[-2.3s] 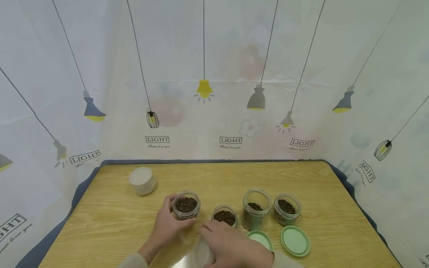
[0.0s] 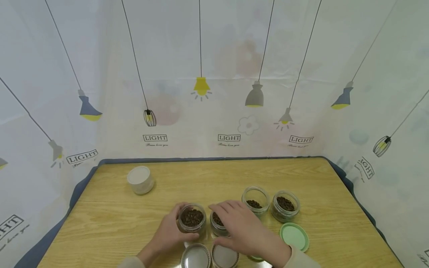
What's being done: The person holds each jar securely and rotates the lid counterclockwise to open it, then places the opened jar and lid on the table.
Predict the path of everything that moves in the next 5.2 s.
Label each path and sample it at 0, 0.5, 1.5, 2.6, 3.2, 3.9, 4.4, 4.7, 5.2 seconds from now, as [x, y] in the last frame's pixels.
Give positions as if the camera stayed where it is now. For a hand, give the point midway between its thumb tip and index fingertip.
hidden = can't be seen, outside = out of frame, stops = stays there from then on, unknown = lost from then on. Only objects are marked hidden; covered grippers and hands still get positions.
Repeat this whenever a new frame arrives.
clear jar of coffee beans: [192, 220] [193, 224] [196, 229] stops
clear jar of white flakes: [142, 186] [142, 186] [142, 186] [142, 186] [142, 186] [143, 186] [146, 185] [152, 182] [174, 185]
beige screw lid: [138, 175] [138, 175] [138, 175] [138, 175] [139, 175] [140, 175] [143, 174] [149, 172] [171, 174]
left hand: [196, 214] [198, 219] [193, 218] [140, 179] [144, 178] [146, 177] [150, 176] [156, 174] [177, 175]
right hand: [211, 220] [214, 218] [214, 215] [206, 206] [204, 203] [204, 203] [202, 204] [202, 203] [204, 195]

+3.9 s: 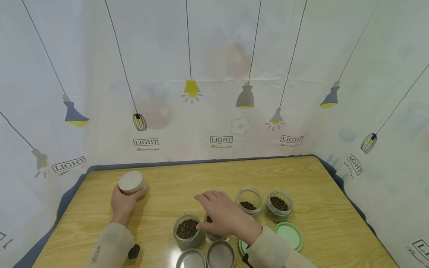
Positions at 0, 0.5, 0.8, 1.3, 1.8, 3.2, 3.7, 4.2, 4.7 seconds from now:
clear jar of white flakes: [134, 191] [137, 191] [143, 188] [166, 189] [186, 200] [198, 208] [198, 210] hidden hidden
beige screw lid: [131, 181] [134, 180] [141, 177] [162, 178] [184, 186] [199, 197] stops
left hand: [138, 183] [142, 181] [148, 179] [169, 179] [188, 188] [205, 196] [207, 195] stops
right hand: [197, 207] [196, 207] [195, 207] [197, 199] [197, 185] [194, 192] [194, 193] [196, 185] [197, 193]

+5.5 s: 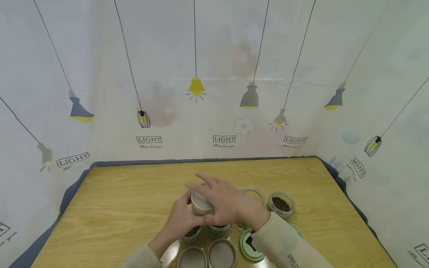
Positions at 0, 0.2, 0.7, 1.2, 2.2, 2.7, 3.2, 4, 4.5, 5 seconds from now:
right hand: [194, 197] [193, 190] [196, 189] [201, 192] [199, 189] [200, 196] [198, 185] [201, 199] [201, 189] [203, 193]

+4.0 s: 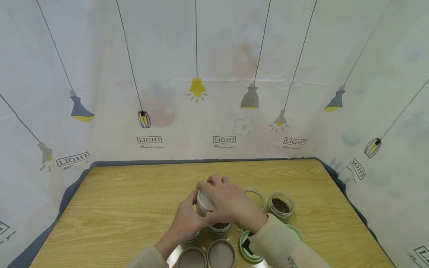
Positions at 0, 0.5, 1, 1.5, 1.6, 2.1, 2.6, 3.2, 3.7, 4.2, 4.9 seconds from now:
clear jar of white flakes: [202, 209] hidden hidden hidden hidden [203, 206] [197, 199] [176, 194] [161, 197] [154, 196] [152, 197]
beige screw lid: [206, 199] [207, 197] [205, 197] [205, 196] [205, 194] [210, 190] [216, 189] [207, 202] [187, 214] [165, 240] [152, 264]
left hand: [214, 197] [215, 198] [215, 199] [214, 199] [214, 198] [214, 197] [204, 194] [183, 190] [168, 193] [160, 191] [159, 191]
right hand: [201, 199] [201, 189] [203, 194] [203, 190] [203, 188] [206, 185] [211, 182] [203, 196] [182, 210] [162, 234] [150, 256]

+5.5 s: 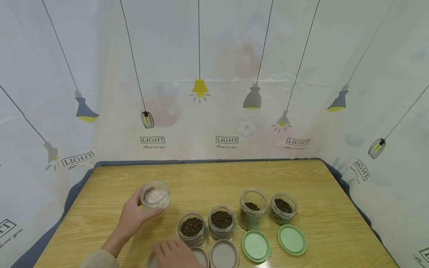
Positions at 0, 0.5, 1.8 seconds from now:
clear jar of white flakes: [156, 197] [156, 198] [157, 222]
beige screw lid: [154, 262] [156, 261] [163, 260]
left hand: [162, 191] [163, 193] [163, 216]
right hand: [156, 255] [159, 253] [229, 203]

